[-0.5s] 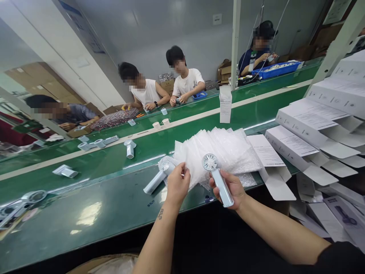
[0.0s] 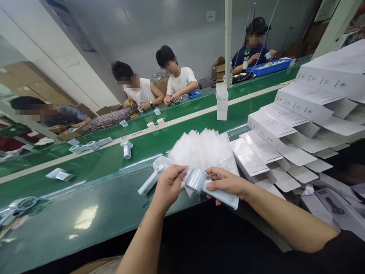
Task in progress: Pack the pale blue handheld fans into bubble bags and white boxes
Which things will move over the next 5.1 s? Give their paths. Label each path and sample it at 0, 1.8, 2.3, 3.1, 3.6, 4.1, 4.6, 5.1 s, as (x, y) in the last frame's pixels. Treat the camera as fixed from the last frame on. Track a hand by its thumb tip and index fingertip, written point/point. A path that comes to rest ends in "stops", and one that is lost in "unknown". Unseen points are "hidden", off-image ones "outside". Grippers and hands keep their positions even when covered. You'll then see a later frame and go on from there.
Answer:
pale blue handheld fan: (210, 188) (181, 114) (196, 147) (247, 129) (219, 107) (220, 105) (222, 103) hidden
clear bubble bag: (191, 174) (173, 106) (181, 136) (232, 127) (213, 108) (216, 106) (219, 105) hidden
white product box: (248, 161) (248, 161) (248, 161) (262, 123) (227, 126) (220, 125) (219, 124) (208, 102)
left hand: (185, 173)/(191, 171) (140, 92)/(134, 98) (198, 118)/(179, 107) (238, 118)/(216, 104) (213, 98)/(203, 97) unknown
right hand: (205, 188)/(201, 178) (194, 65)/(192, 86) (288, 182)/(301, 194) (275, 120)/(281, 127) (230, 101)/(227, 105) (217, 117)/(217, 104) (216, 123)/(219, 107) (208, 107)/(213, 93)

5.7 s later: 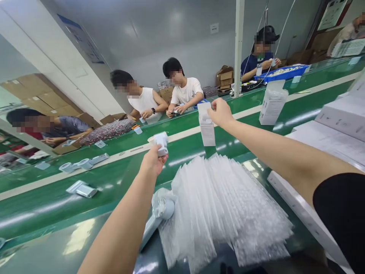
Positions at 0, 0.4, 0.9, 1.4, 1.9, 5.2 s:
pale blue handheld fan: (161, 143) (294, 139) outside (361, 257) (357, 232) hidden
clear bubble bag: hidden (289, 238) (281, 212) (309, 196) (309, 180) hidden
white product box: (207, 126) (261, 100) stops
white product box: (299, 212) (299, 212) (299, 212) (299, 212) (299, 212) (279, 168)
left hand: (161, 145)/(163, 147) (280, 195)/(265, 189) (277, 215)/(277, 219) (294, 199)/(295, 200) (277, 191)/(284, 186) unknown
right hand: (203, 115)/(208, 107) (255, 114)/(243, 123) outside (337, 238)/(314, 216) (331, 212)/(313, 192) (342, 135)/outside

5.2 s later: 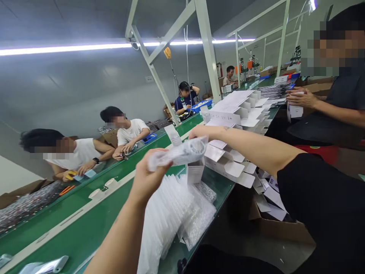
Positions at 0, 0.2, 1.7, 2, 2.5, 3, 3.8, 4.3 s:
pale blue handheld fan: (44, 266) (44, 266) (44, 266) (44, 266) (74, 219) (87, 199) (233, 181) (219, 187)
clear bubble bag: hidden hidden hidden hidden hidden (190, 191) (201, 190) (204, 173)
white product box: (195, 170) (190, 170) (184, 173) (174, 160) (151, 162) (152, 156) stops
right hand: (196, 145)/(199, 144) (185, 144)/(188, 143) (181, 167)/(177, 154) (166, 160)/(163, 146) (143, 167)/(142, 154) (136, 161)/(144, 164) (230, 177)/(229, 176) (218, 181)/(210, 177)

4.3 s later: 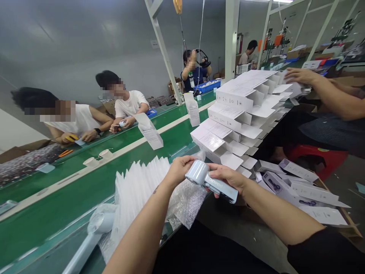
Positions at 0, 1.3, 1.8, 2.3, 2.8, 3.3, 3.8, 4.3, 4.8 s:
pale blue handheld fan: (210, 181) (208, 183) (203, 178) (158, 128) (156, 152) (169, 145) (109, 126) (165, 136) (202, 136)
clear bubble bag: (197, 161) (195, 154) (178, 159) (182, 148) (166, 146) (168, 143) (115, 125) (161, 137) (192, 138)
white product box: (208, 139) (208, 139) (208, 139) (208, 139) (208, 139) (208, 139) (196, 136) (198, 157) (199, 160)
left hand: (194, 160)/(198, 161) (185, 168)/(184, 167) (188, 179)/(192, 180) (165, 134)/(160, 135) (143, 128)/(135, 129) (166, 132)/(161, 132) (102, 121)/(92, 118) (154, 130)/(149, 132) (184, 130)/(189, 134)
right hand: (210, 173)/(202, 166) (204, 169)/(208, 166) (199, 166)/(200, 162) unknown

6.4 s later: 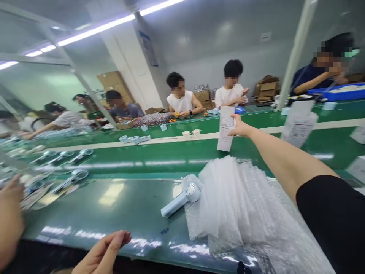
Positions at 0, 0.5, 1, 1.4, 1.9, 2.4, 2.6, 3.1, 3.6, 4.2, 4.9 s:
white product box: (226, 129) (219, 149) (219, 149) hidden hidden hidden hidden hidden hidden hidden hidden

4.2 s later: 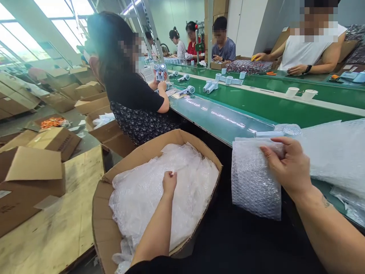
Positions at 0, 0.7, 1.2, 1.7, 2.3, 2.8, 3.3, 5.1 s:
clear bubble bag: (257, 177) (243, 180) (225, 175) (232, 176) (230, 174) (240, 189) hidden (257, 169)
clear bubble bag: (257, 180) (243, 182) hidden hidden hidden hidden hidden hidden
clear bubble bag: (178, 169) (187, 168) (225, 174) (233, 179) (230, 172) (241, 190) hidden (257, 171)
left hand: (185, 174)/(181, 174) (177, 166)/(174, 162) (216, 200)/(215, 195) (207, 153)/(208, 156) (229, 162)/(225, 165) (234, 174)/(236, 172) (193, 179)/(186, 180) (203, 187)/(203, 192)
right hand: (260, 149)/(264, 142) (231, 161)/(230, 163) (235, 151)/(230, 157) (235, 157)/(236, 165) (236, 171)/(233, 162) (253, 173)/(248, 172) unknown

